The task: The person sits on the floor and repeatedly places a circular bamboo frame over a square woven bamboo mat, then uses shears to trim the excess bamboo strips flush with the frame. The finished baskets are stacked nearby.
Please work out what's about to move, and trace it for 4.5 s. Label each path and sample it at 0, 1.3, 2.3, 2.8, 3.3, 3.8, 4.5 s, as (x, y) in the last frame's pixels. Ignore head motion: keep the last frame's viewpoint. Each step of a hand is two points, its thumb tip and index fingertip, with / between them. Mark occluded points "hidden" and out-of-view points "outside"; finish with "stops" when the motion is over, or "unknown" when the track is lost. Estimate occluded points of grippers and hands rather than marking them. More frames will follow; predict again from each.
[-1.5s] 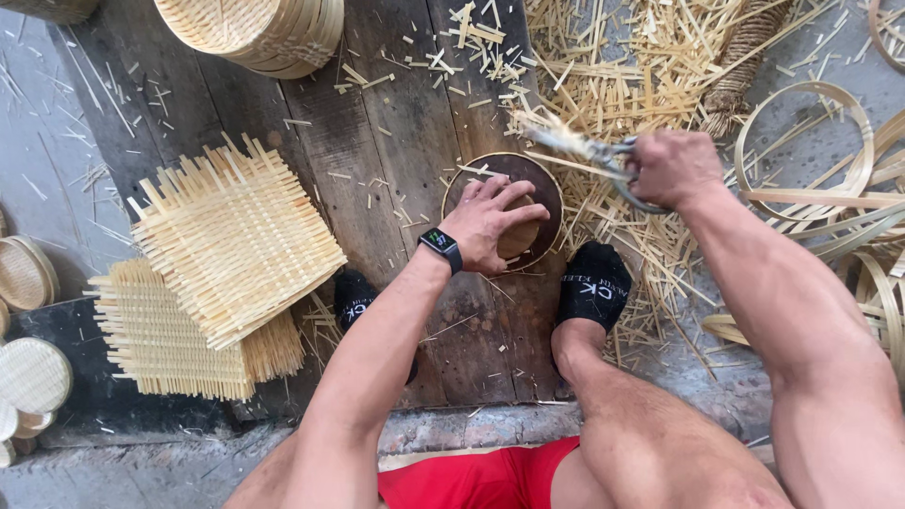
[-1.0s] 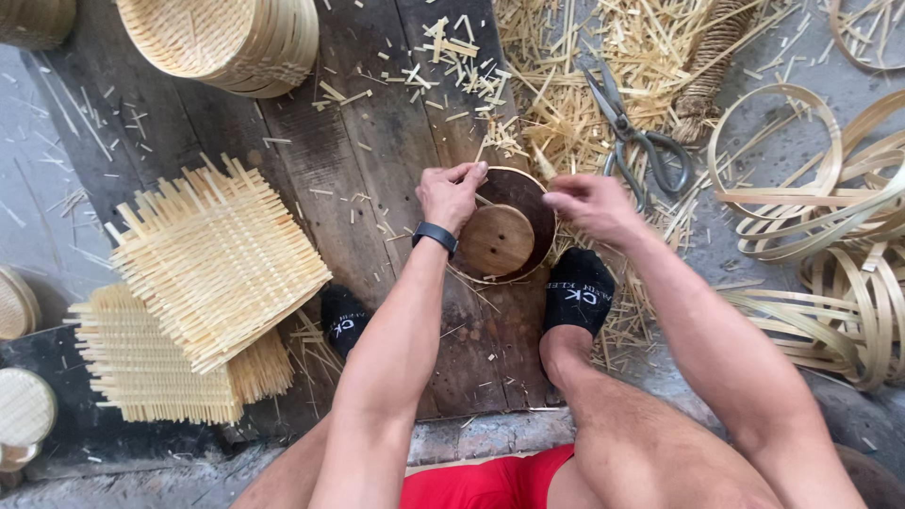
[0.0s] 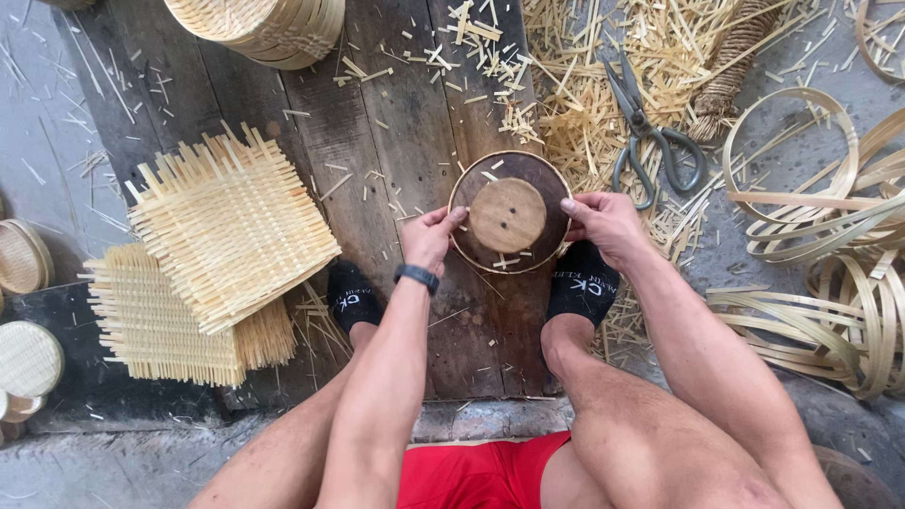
round dark wooden mold with knob: (509, 212) (583, 219) (555, 241) (552, 239) (477, 180) (482, 181) (492, 196)
round shallow bamboo basket: (509, 212) (452, 189) outside outside outside stops
woven bamboo mat: (233, 229) (233, 229) (233, 229) (233, 229) (233, 229) (232, 208) (399, 182)
left hand: (458, 208)/(457, 205) (396, 152)/(402, 160) outside outside (437, 167)/(437, 153) (288, 220)/(262, 180) (440, 233)/(451, 220)
right hand: (558, 198)/(554, 200) (630, 224)/(590, 203) (605, 236)/(569, 223) (599, 237)/(569, 225) (543, 151)/(506, 152) (554, 184)/(543, 198) (593, 169)/(561, 181)

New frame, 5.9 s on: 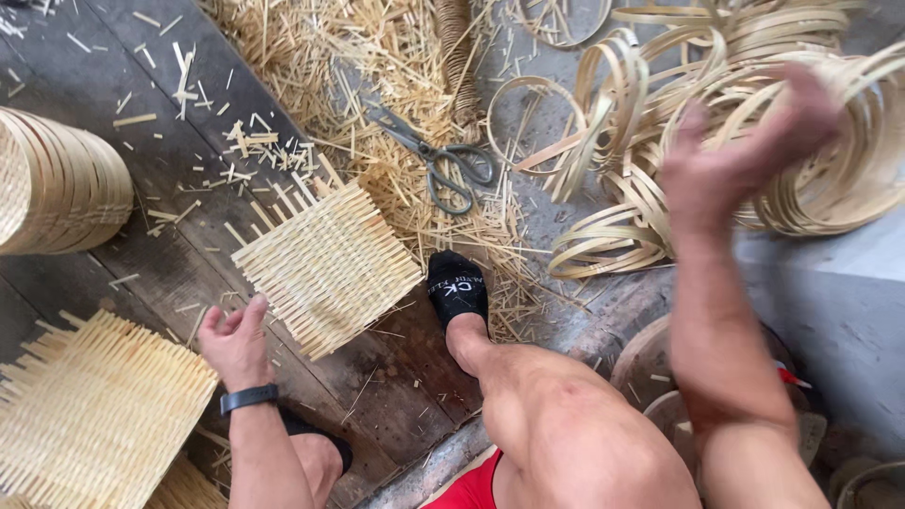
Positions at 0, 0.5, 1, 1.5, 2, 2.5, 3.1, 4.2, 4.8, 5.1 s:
bundle of bamboo hoops: (827, 134) (865, 71) (521, 57) (529, 52) (506, 54) stops
thin bamboo hoop: hidden hidden hidden hidden (450, 12) (325, 240) (376, 302) (293, 256) (326, 240) (333, 243)
left hand: (260, 301)/(219, 307) (230, 318)/(196, 323) (212, 336)/(177, 345) (185, 328)/(154, 337) (199, 277)/(190, 263) (209, 230)/(271, 232) (183, 241)/(263, 293) (179, 243)/(199, 276) (271, 259)/(260, 251) (287, 269)/(277, 267)
right hand: (698, 107)/(784, 72) (800, 158)/(815, 145) (508, 86)/(515, 82) (524, 90)/(524, 80) (488, 77)/(480, 75) (334, 200)/(288, 121) (260, 278)/(250, 267) (316, 154)/(367, 186) (363, 197)/(366, 188) (373, 206)/(375, 195)

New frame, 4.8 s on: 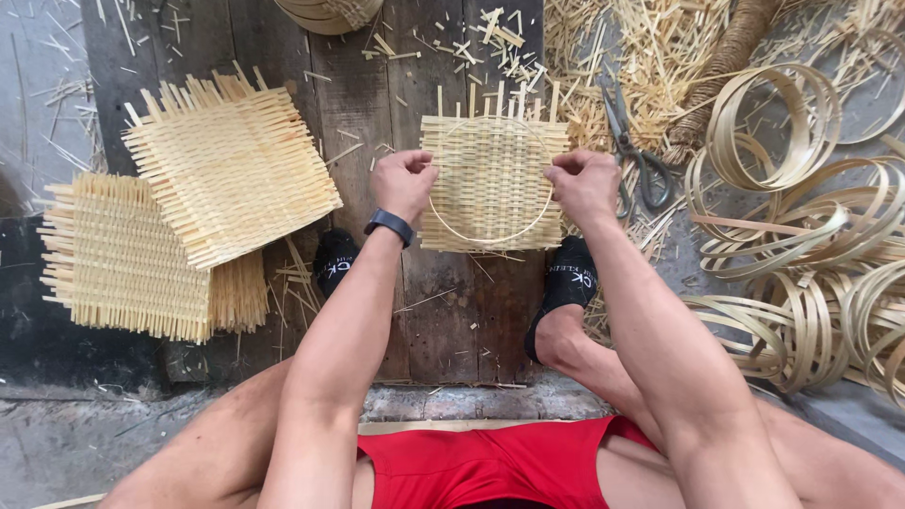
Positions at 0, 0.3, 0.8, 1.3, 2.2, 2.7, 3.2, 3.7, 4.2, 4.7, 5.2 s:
large metal shears: (626, 146) (626, 146) (626, 146) (626, 146) (626, 146) (626, 146) (626, 146) (618, 149) (633, 188) (560, 215) (559, 190)
round dark wooden mold with knob: hidden hidden hidden hidden hidden hidden (506, 177) (490, 192) (503, 191) (491, 193) (489, 194)
woven bamboo mat: (492, 181) (492, 181) (492, 181) (492, 181) (508, 177) (497, 192) (510, 182) (499, 191) (510, 184) (495, 187) (493, 184)
thin bamboo hoop: (489, 181) (489, 188) (489, 187) (492, 189) (505, 188) (496, 200) (505, 180) (490, 192) (503, 191) (491, 193) (489, 191)
left hand: (435, 165)/(430, 152) (436, 181)/(429, 174) (433, 178)/(426, 178) (437, 180)/(431, 177) (500, 136)/(499, 132) (494, 141)/(493, 145) (508, 161)/(497, 121) (501, 247)/(500, 222) (515, 230)/(523, 161) (515, 224)/(498, 156) (516, 222)/(494, 158)
right hand: (549, 168)/(555, 162) (546, 180)/(553, 173) (545, 181)/(552, 175) (548, 185)/(554, 180) (472, 249)/(472, 187) (509, 133)/(514, 160) (691, 154)/(712, 176) (597, 197)/(631, 174) (604, 223)/(617, 220) (540, 238)/(551, 258) (573, 208)/(603, 205)

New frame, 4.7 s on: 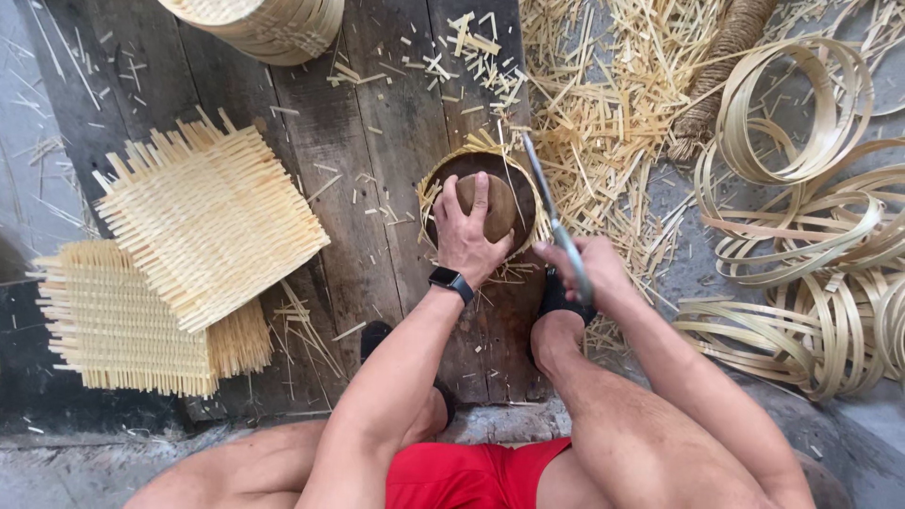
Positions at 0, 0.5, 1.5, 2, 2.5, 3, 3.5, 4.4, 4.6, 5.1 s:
large metal shears: (557, 226) (557, 192) (570, 183) (552, 177) (553, 177) (557, 178) (571, 182) (562, 181) (547, 178) (629, 169)
left hand: (512, 235)/(485, 169) (512, 233)/(481, 171) (517, 238)/(485, 176) (494, 254)/(507, 194) (500, 256)/(510, 190) (490, 262)/(505, 191) (489, 256)/(513, 199) (495, 256)/(514, 197) (488, 260)/(518, 205) (513, 240)/(468, 181)
right hand: (539, 250)/(553, 268) (574, 208)/(606, 200) (584, 192)/(617, 183) (571, 193)/(601, 169) (581, 186)/(605, 176) (596, 181)/(607, 184) (593, 186)/(615, 176) (585, 193)/(612, 177) (568, 196)/(596, 179) (607, 197)/(640, 219)

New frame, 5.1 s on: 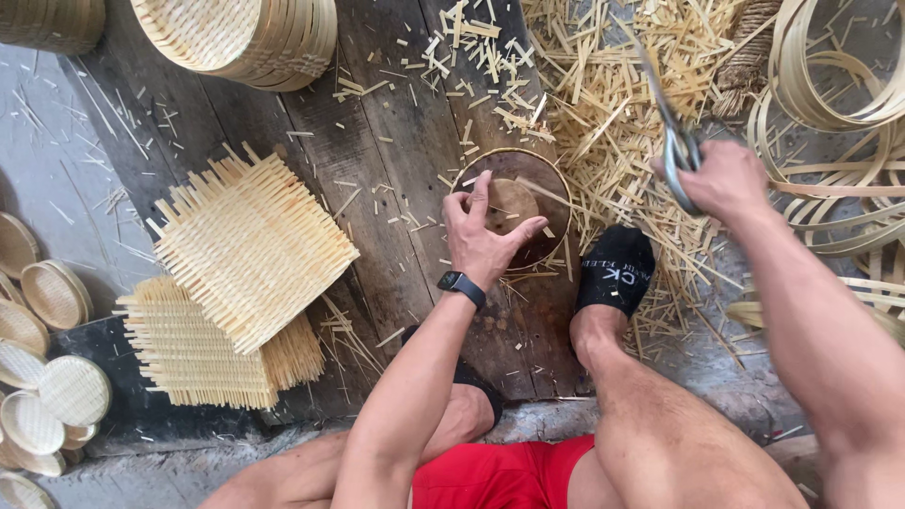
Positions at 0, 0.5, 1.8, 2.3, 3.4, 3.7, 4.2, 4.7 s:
large metal shears: (670, 127) (709, 60) (638, 77) stops
round dark wooden mold with knob: (512, 208) (511, 210) (526, 213) (518, 196) (591, 193) (579, 248) (574, 232) (570, 231)
woven bamboo mat: (512, 208) (511, 210) (527, 213) (520, 196) (465, 180) (451, 173) outside outside
thin bamboo hoop: (512, 208) (511, 210) (527, 213) (520, 196) (465, 180) (451, 173) outside outside
heap of bamboo scraps: (619, 78) (637, 6) hidden hidden hidden hidden outside outside
left hand: (543, 226)/(487, 170) (525, 209)/(471, 163) (480, 203)/(474, 192) (491, 235)/(494, 227) (401, 145)/(414, 193) (515, 179)/(484, 149) (299, 56)/(313, 24) (237, 17)/outside
right hand: (648, 163)/(692, 182) (699, 92)/(745, 65) (571, 208)/(573, 203) (569, 216)/(565, 221) (646, 177)/(587, 168) (629, 224)/(578, 221) (622, 207)/(574, 209) (621, 212)/(575, 213)

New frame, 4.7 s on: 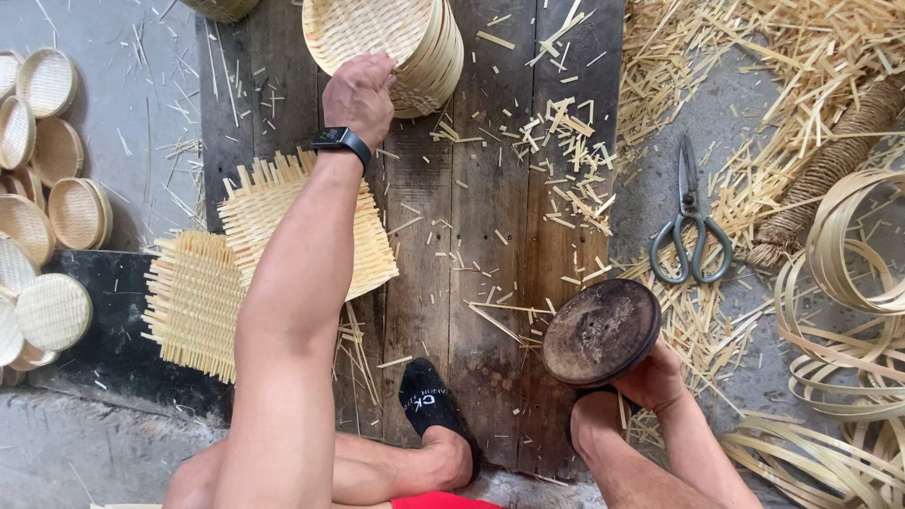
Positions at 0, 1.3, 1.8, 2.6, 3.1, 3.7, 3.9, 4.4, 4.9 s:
round dark wooden mold with knob: (601, 332) (543, 252) hidden hidden hidden hidden hidden hidden hidden
woven bamboo mat: (369, 20) hidden hidden (368, 43) (368, 43) (368, 43) (368, 43) (368, 43) hidden
thin bamboo hoop: (369, 20) hidden hidden (368, 43) (368, 43) (368, 43) (368, 43) (368, 43) hidden
woven bamboo mat: (304, 230) (308, 224) (546, 271) (543, 269) (552, 278) stops
thin bamboo hoop: hidden hidden hidden hidden (885, 258) (787, 310) (708, 335) (582, 312) (547, 258)
left hand: (385, 66)/(400, 49) (342, 258)/(346, 240) (561, 350)/(576, 324) (485, 265)/(468, 243) (437, 249)/(417, 231) (608, 296)/(604, 232) (594, 252)/(617, 259) (486, 212)/(486, 248) (490, 241)/(488, 225)
right hand: (649, 330)/(605, 316) (597, 281)/(584, 291) (597, 280)/(598, 270) (598, 283)/(615, 269) (793, 264)/(832, 262) (873, 313)/(852, 292) (821, 274)/(780, 286) (708, 237)/(669, 265) (610, 257)/(617, 250)

